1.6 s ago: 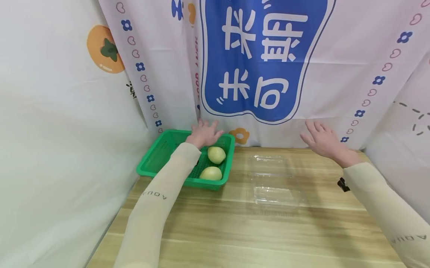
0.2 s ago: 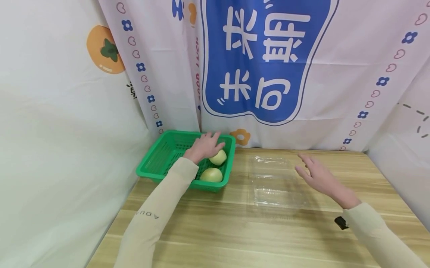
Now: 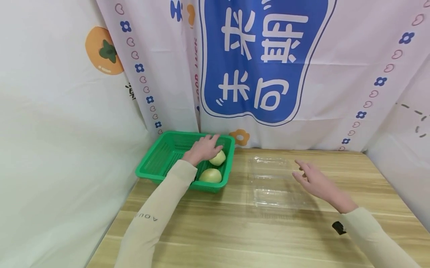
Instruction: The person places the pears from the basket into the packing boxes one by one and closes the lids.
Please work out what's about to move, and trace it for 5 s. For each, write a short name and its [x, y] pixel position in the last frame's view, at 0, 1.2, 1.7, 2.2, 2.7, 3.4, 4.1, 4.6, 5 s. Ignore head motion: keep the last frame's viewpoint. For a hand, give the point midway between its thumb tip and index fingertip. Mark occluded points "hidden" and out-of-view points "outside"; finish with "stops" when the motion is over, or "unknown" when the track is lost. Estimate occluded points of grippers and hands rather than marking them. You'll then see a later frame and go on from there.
left hand: [215, 140] [215, 145] [217, 148] [215, 152] [215, 154] [216, 152] [218, 158] stops
right hand: [289, 166] [286, 180] [286, 180] [289, 181] [290, 182] [287, 181] stops

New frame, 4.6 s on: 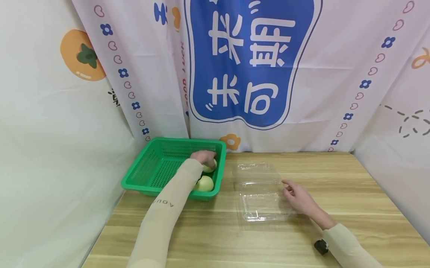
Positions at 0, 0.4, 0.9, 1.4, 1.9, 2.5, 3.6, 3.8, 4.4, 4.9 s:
pale yellow pear: [208, 165] [208, 165] [205, 161] [205, 156] [204, 154] [205, 151] [210, 148] [211, 148] [219, 147] [229, 149]
left hand: [209, 162] [208, 162] [208, 159] [207, 154] [205, 152] [205, 150] [210, 147] [212, 147] [219, 148] [228, 149]

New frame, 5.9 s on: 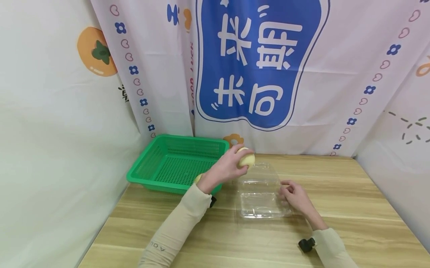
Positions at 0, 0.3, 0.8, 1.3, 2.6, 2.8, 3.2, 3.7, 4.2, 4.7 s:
pale yellow pear: [246, 158] [248, 162] [253, 167] [258, 175] [269, 192] [271, 193] [272, 194] [271, 198] [271, 202] [272, 204]
left hand: [244, 160] [247, 163] [252, 169] [258, 176] [269, 191] [270, 193] [272, 194] [272, 198] [272, 202] [274, 205]

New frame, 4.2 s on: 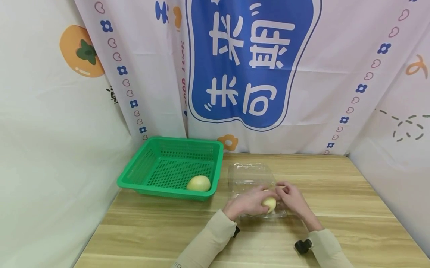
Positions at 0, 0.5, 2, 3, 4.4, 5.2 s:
left hand: [267, 203] [269, 206] [252, 190] [230, 171] [210, 173] [206, 177]

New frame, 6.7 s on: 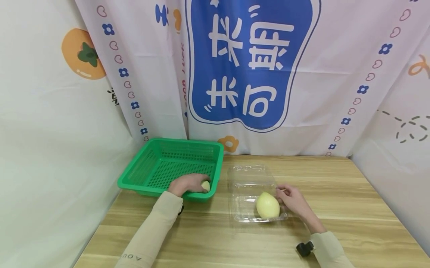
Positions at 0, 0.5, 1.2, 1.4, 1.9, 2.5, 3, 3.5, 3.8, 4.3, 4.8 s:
pale yellow pear: [201, 185] [201, 185] [200, 183] [201, 179] [202, 174] [206, 166] [210, 164] [213, 167] [216, 167] [220, 168] [225, 171]
left hand: [205, 186] [205, 187] [204, 184] [204, 180] [203, 173] [208, 164] [212, 162] [216, 164] [217, 166] [221, 166] [227, 168]

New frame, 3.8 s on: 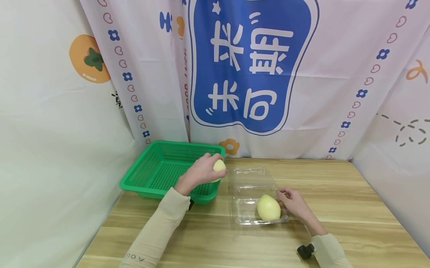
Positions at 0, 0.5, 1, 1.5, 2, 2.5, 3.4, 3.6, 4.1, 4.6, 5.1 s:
pale yellow pear: [217, 169] [221, 170] [226, 172] [233, 177] [238, 182] [241, 187] [249, 195] [250, 195] [250, 198] stops
left hand: [219, 167] [223, 168] [228, 169] [235, 173] [241, 178] [243, 183] [250, 188] [251, 189] [253, 193] stops

